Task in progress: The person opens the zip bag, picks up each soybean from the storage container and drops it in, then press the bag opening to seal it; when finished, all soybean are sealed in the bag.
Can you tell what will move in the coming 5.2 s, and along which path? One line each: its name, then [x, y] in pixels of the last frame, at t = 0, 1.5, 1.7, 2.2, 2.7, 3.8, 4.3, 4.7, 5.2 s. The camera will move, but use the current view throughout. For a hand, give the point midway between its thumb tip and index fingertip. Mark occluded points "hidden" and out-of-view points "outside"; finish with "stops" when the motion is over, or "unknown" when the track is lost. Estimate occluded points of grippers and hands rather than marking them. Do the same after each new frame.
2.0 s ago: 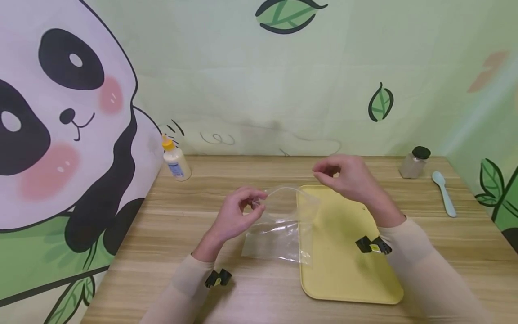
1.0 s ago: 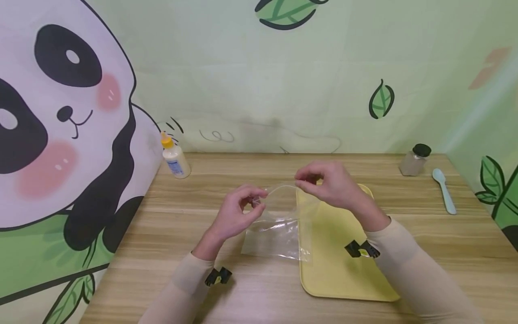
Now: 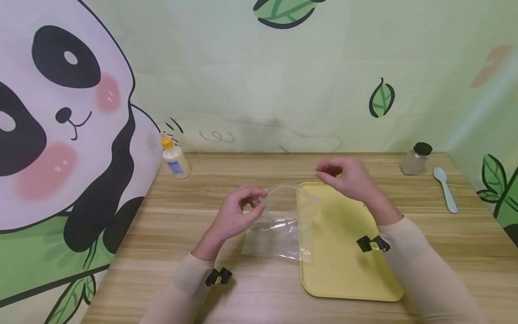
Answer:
soybean: hidden hidden hidden hidden [341, 190] [338, 183] [330, 174] [323, 172] [313, 173]
right hand: [310, 173] [329, 181] [330, 183] [332, 187] [332, 189] [328, 181] [322, 175] [316, 174] [308, 175]

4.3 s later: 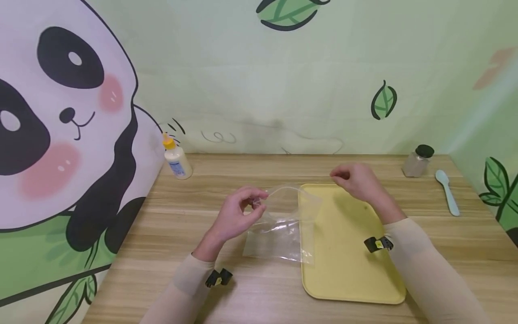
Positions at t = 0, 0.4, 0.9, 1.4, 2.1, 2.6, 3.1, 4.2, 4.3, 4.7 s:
soybean: [331, 176] [324, 174] [314, 175] [303, 181] [296, 187] hidden hidden hidden hidden hidden
right hand: [324, 176] [317, 175] [309, 176] [298, 184] [291, 188] [296, 186] [312, 179] [347, 186] [349, 187] [353, 194]

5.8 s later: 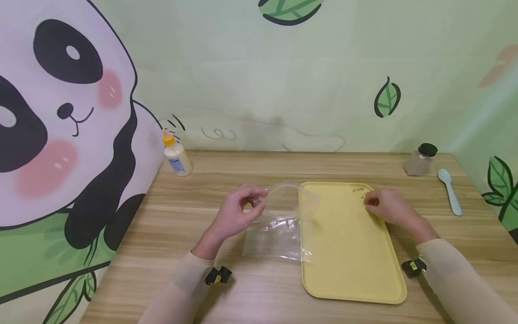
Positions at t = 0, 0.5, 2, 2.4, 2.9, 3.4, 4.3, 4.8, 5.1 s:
soybean: hidden [365, 204] [353, 185] [340, 178] [319, 178] [303, 183] hidden hidden hidden
right hand: [354, 202] [355, 202] [344, 185] [332, 179] [314, 180] [298, 183] [297, 187] [311, 180] [321, 177]

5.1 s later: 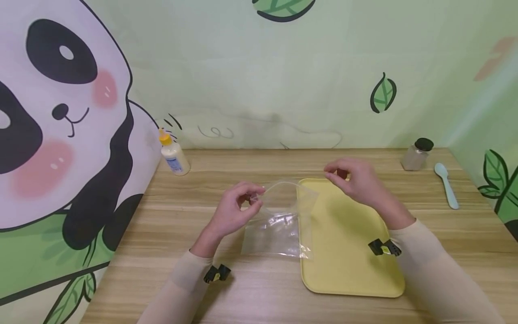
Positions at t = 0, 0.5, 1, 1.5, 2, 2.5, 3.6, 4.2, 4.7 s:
right hand: [319, 174] [333, 175] [346, 181] [353, 187] [356, 191] [356, 192] [354, 195] [354, 195] [353, 191]

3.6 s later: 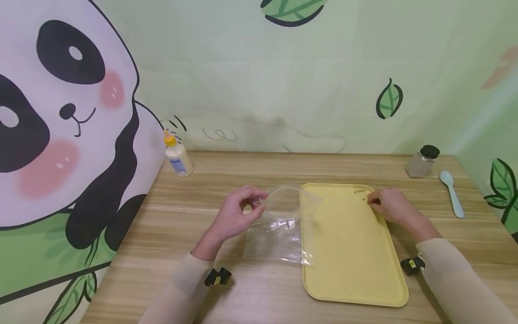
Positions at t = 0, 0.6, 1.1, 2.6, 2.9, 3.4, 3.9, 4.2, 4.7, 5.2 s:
soybean: [368, 202] [368, 202] [367, 199] [336, 177] [326, 175] [301, 182] [295, 188] hidden hidden hidden
right hand: [358, 201] [357, 201] [356, 196] [329, 178] [320, 177] [297, 183] [291, 188] [296, 185] [315, 176] [334, 174]

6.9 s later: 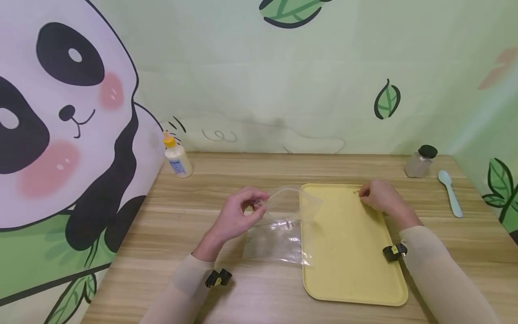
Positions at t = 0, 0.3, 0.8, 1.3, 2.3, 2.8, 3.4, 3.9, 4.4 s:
soybean: hidden hidden [360, 197] [360, 195] [348, 181] [331, 178] [312, 184] [297, 189] [293, 190]
right hand: [350, 195] [350, 195] [350, 195] [349, 192] [338, 181] [324, 179] [306, 185] [292, 190] [289, 191]

